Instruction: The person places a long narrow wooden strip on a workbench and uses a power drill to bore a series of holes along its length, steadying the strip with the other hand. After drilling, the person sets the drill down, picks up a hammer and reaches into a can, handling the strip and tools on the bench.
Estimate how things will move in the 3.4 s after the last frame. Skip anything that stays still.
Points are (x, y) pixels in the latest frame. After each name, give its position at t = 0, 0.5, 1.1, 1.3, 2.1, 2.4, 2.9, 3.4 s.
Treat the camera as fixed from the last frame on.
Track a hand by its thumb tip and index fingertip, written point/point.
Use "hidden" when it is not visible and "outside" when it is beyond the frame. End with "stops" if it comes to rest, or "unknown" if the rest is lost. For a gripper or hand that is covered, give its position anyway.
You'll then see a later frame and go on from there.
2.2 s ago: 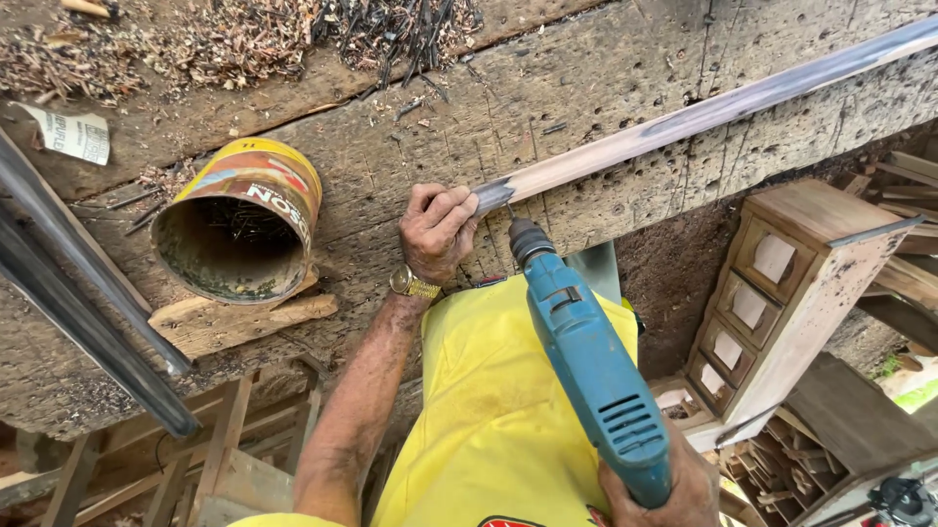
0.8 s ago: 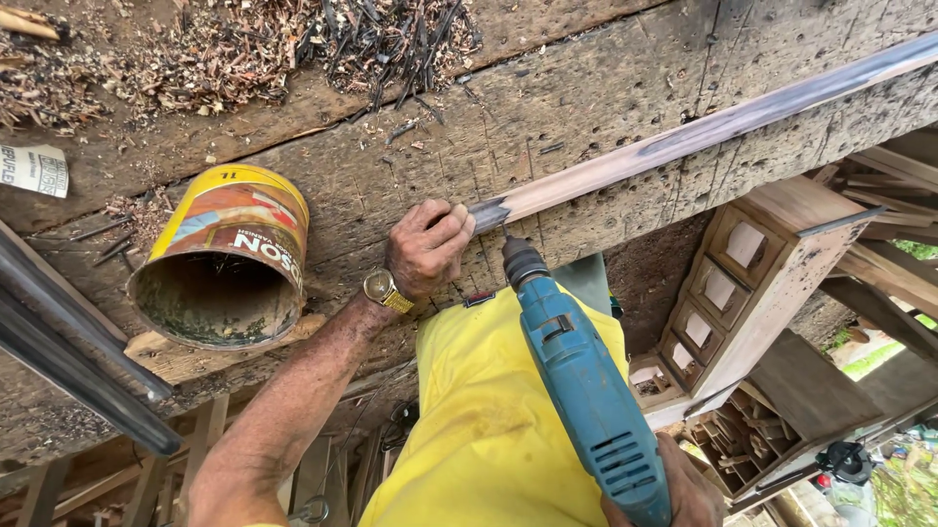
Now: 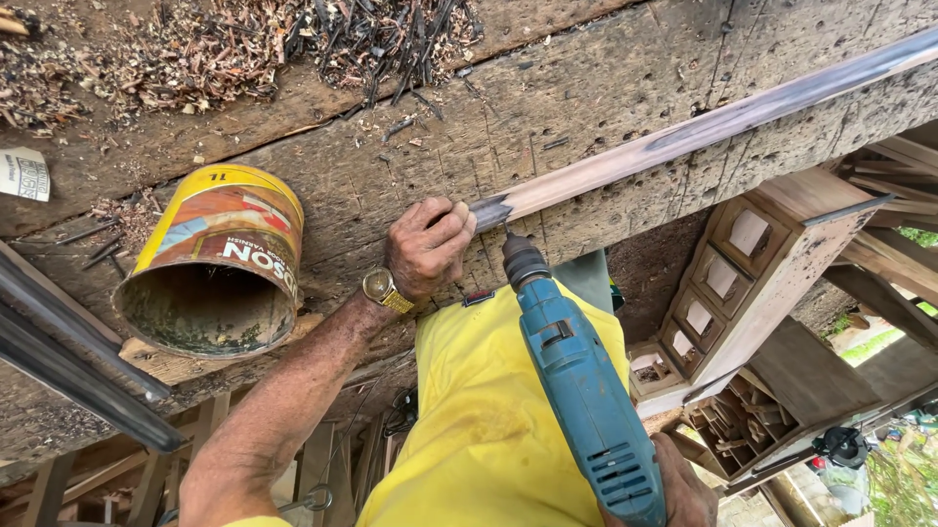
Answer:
blue power drill: (582, 381) (583, 381) (583, 380) (584, 379) (581, 376) (579, 377) (580, 365) (710, 309)
long narrow wooden strip: (703, 129) (697, 127) (692, 126) (691, 125) (684, 126) (688, 125) (721, 132) (782, 187)
left hand: (460, 236)/(474, 217) (460, 236)/(473, 217) (458, 241)/(472, 217) (458, 239)/(471, 218) (461, 239)/(471, 219) (462, 239)/(472, 220) (464, 234)/(470, 220) (518, 318)/(490, 279)
right hand: (616, 470)/(627, 430) (618, 465)/(628, 437) (611, 463)/(618, 435) (611, 461)/(619, 434) (611, 455)/(620, 432) (611, 459)/(624, 435) (614, 463)/(624, 440) (630, 522)/(646, 499)

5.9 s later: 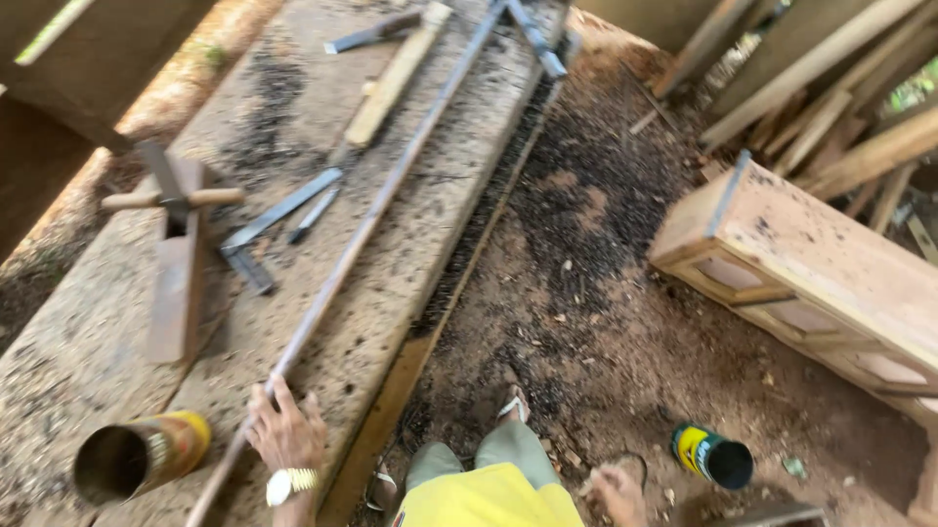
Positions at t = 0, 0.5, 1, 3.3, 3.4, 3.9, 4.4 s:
long narrow wooden strip: (359, 242) (370, 220) (363, 241) (279, 335) (279, 335) (290, 340) (287, 339)
claw hammer: hidden hidden hidden (402, 326) (391, 334) (379, 353) (350, 375)
small metal nail: hidden hidden hidden (96, 526) outside hidden hidden
left hand: (311, 402)/(277, 381) (295, 353)/(293, 359) (299, 357)/(299, 355) outside outside outside outside

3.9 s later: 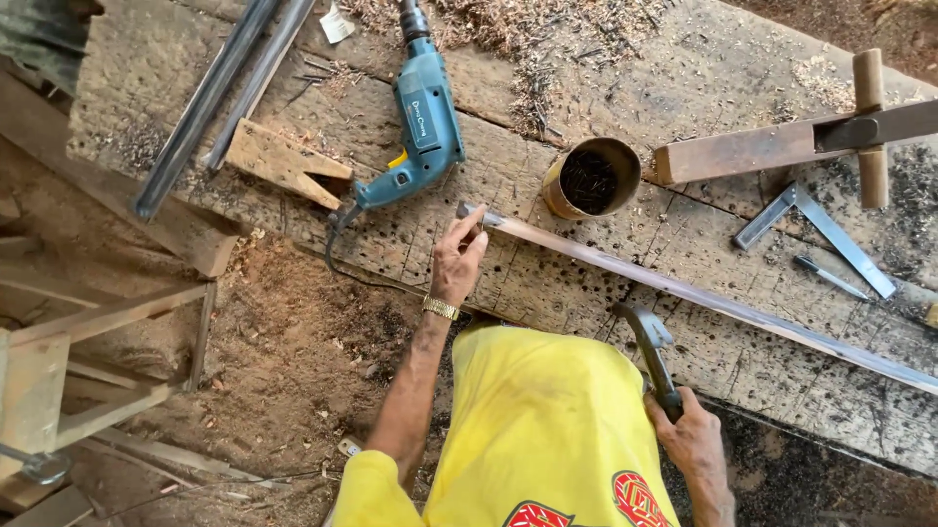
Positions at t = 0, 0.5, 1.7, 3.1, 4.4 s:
long narrow wooden strip: (703, 297) (713, 302) (739, 329) (725, 310) (737, 330)
claw hammer: (655, 356) (650, 349) (556, 277) (530, 263) (541, 274)
left hand: (482, 235)/(483, 210) (492, 213)/(489, 207) (482, 231)/(479, 206) (487, 223)/(483, 213) (483, 223)/(479, 210)
right hand: (652, 403)/(667, 401) (647, 400)/(661, 384) (563, 331)/(566, 301) (547, 320)/(548, 285) (546, 331)/(547, 303)

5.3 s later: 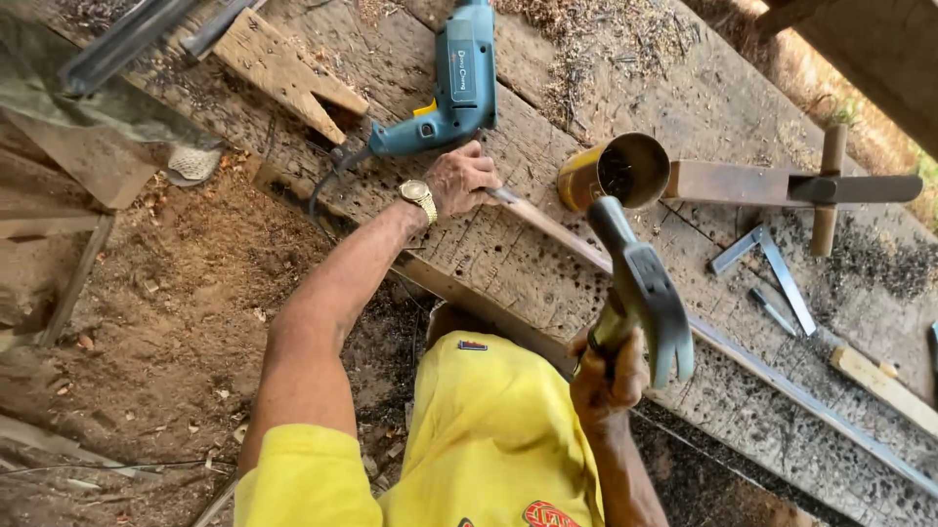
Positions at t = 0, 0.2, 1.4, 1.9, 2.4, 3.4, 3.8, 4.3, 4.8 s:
long narrow wooden strip: (718, 341) (717, 334) (686, 336) (705, 344) (712, 359) stops
claw hammer: (630, 300) (548, 246) (560, 301) (547, 268) (545, 279) (684, 446) (697, 453) stops
left hand: (496, 201)/(495, 189) (497, 200)/(496, 185) (488, 216)/(488, 201) (488, 218)/(486, 200) (491, 215)/(477, 201) (626, 185)/(631, 180) (595, 175)/(598, 178) (591, 167)/(586, 157) (610, 266)/(622, 263)
right hand: (591, 347)/(611, 316) (557, 300)/(570, 266) (565, 347)/(579, 309) (553, 317)/(564, 286) (549, 316)/(563, 285) (666, 476)/(693, 459) (676, 480)/(699, 464) (683, 485)/(713, 465) (676, 481)/(702, 466)

